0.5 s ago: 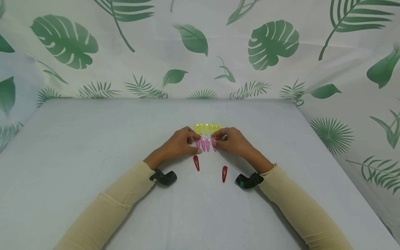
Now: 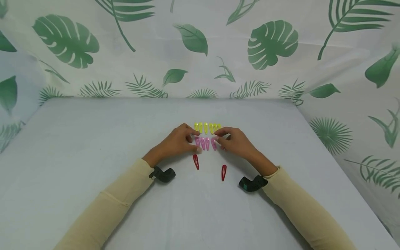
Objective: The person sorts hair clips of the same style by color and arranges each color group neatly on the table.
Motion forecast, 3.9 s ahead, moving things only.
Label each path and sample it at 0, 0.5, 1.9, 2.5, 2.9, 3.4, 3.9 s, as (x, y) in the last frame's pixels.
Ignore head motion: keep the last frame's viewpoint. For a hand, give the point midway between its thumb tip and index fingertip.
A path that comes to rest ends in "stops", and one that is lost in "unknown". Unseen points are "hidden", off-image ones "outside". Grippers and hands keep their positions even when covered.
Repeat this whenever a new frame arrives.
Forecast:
red hair clip: (224, 172) (224, 172) (221, 169) (220, 165) (215, 164) (211, 162) (206, 160)
left hand: (207, 142) (204, 149) (205, 160) (206, 157) (205, 156) stops
right hand: (222, 137) (230, 152) (226, 168) (224, 162) (218, 162) (215, 160) (212, 156)

